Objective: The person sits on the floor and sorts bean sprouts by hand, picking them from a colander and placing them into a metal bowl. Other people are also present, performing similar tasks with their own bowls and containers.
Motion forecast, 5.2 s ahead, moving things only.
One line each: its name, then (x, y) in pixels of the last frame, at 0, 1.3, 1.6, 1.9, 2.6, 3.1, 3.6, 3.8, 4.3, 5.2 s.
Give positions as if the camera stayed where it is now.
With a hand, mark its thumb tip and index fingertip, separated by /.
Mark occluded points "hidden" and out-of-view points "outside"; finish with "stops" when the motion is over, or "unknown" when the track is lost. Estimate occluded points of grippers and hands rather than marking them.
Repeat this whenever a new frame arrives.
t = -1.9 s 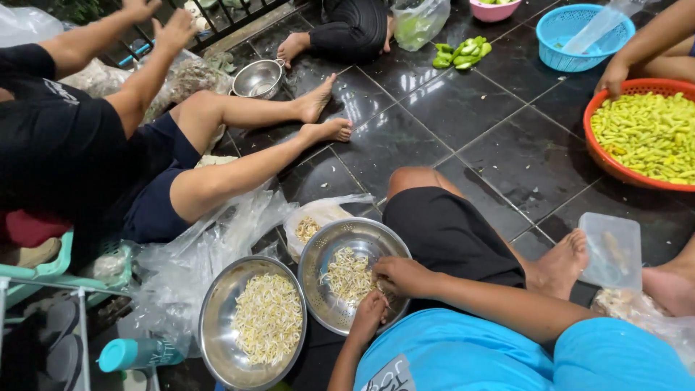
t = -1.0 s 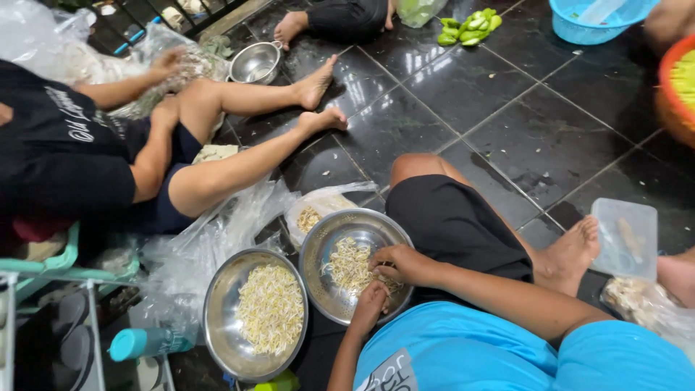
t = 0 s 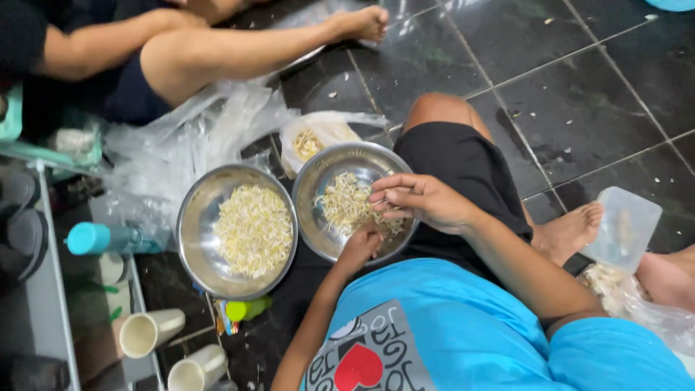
right hand: (388, 196)/(373, 185) (375, 225)/(372, 221) (376, 225)/(376, 220) (378, 227)/(380, 224) (380, 230)/(381, 231) (384, 229)/(383, 229) (372, 220)/(368, 220) (373, 231)/(374, 230) (382, 226)/(378, 227) (375, 229)/(371, 224)

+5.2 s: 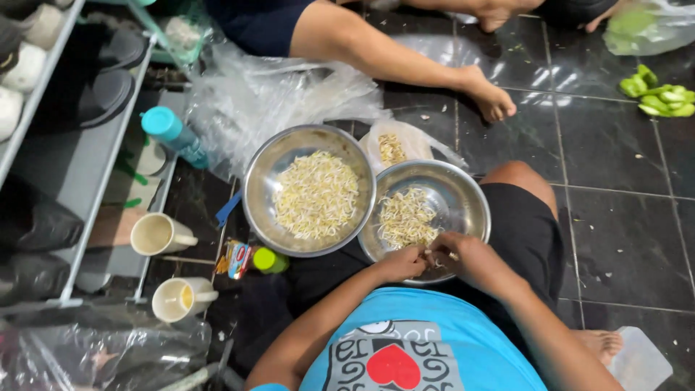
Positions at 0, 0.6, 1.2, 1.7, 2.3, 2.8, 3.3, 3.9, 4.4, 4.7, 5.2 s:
left hand: (428, 265)/(426, 265) (430, 265)/(429, 269) (431, 262)/(432, 271) (426, 263)/(430, 259) (420, 263)/(418, 275) (422, 264)/(415, 271) (424, 256)/(413, 273) (417, 261)/(416, 268) (423, 266)/(425, 267) stops
right hand: (434, 257)/(432, 251) (414, 190)/(401, 180) (424, 215)/(423, 210) (434, 258)/(430, 253) (429, 262)/(423, 251) (426, 253)/(420, 233) (420, 238)/(421, 237) (424, 256)/(421, 256) (425, 260)/(431, 263) (410, 221)/(406, 218) (437, 205)/(427, 197)

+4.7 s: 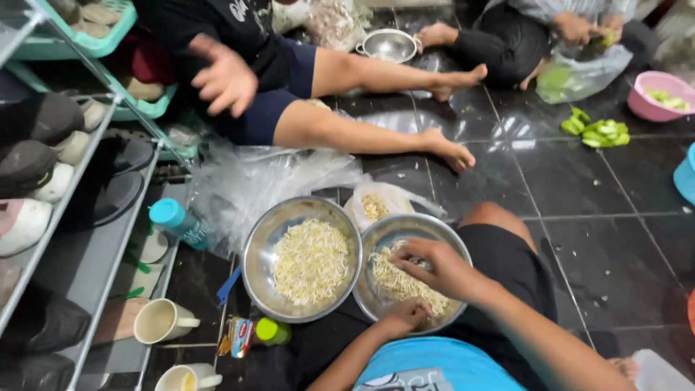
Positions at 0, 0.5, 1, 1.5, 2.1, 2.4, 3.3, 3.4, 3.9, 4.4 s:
small bunch of bean sprouts: (427, 308) (427, 305) (420, 313) (425, 304) (425, 303) (421, 301) (422, 290) stops
left hand: (428, 311)/(431, 315) (425, 309)/(429, 315) (422, 315)/(423, 321) (424, 314)/(429, 318) (420, 305)/(427, 309) (414, 304)/(421, 308) (416, 304)/(421, 304) (416, 304)/(420, 303) (418, 299)/(426, 295) (416, 302)/(421, 308)
right hand: (397, 266)/(393, 264) (422, 250)/(412, 245) (396, 265)/(391, 256) (428, 275)/(424, 280) (440, 270)/(436, 261) (445, 271)/(438, 263) (428, 283)/(423, 275) (427, 287)/(423, 279) (422, 290)/(418, 290) (420, 295)/(418, 289)

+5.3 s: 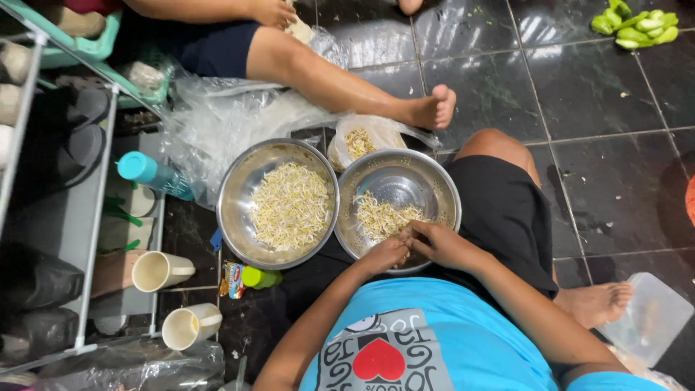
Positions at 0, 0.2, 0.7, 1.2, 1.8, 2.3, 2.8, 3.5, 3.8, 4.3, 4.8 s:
left hand: (408, 245)/(409, 260) (413, 248)/(412, 260) (415, 255)/(410, 267) (414, 251)/(409, 259) (411, 254)/(408, 260) (414, 255)/(407, 265) (407, 252)/(408, 254) (411, 249)/(414, 251) (415, 245)/(425, 245) (410, 251)/(418, 259) (408, 252)/(415, 258)
right hand: (410, 243)/(409, 241) (406, 237)/(402, 226) (412, 246)/(414, 244) (415, 245)/(421, 243) (409, 241)/(415, 243) (415, 254)/(398, 237) (404, 261)/(401, 242) (418, 233)/(414, 226) (343, 216)/(334, 212) (393, 196)/(386, 191) (409, 214)/(401, 201)

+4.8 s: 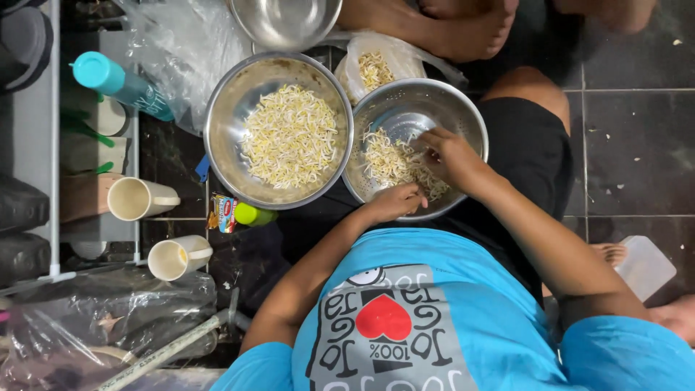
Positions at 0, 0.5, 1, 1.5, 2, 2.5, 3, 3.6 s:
right hand: (424, 157)/(416, 141) (424, 190)/(422, 186) (423, 192)/(425, 188) (426, 198)/(425, 191) (424, 183)/(420, 176) (413, 195)/(409, 191) (365, 138)/(356, 121) (418, 145)/(420, 135)

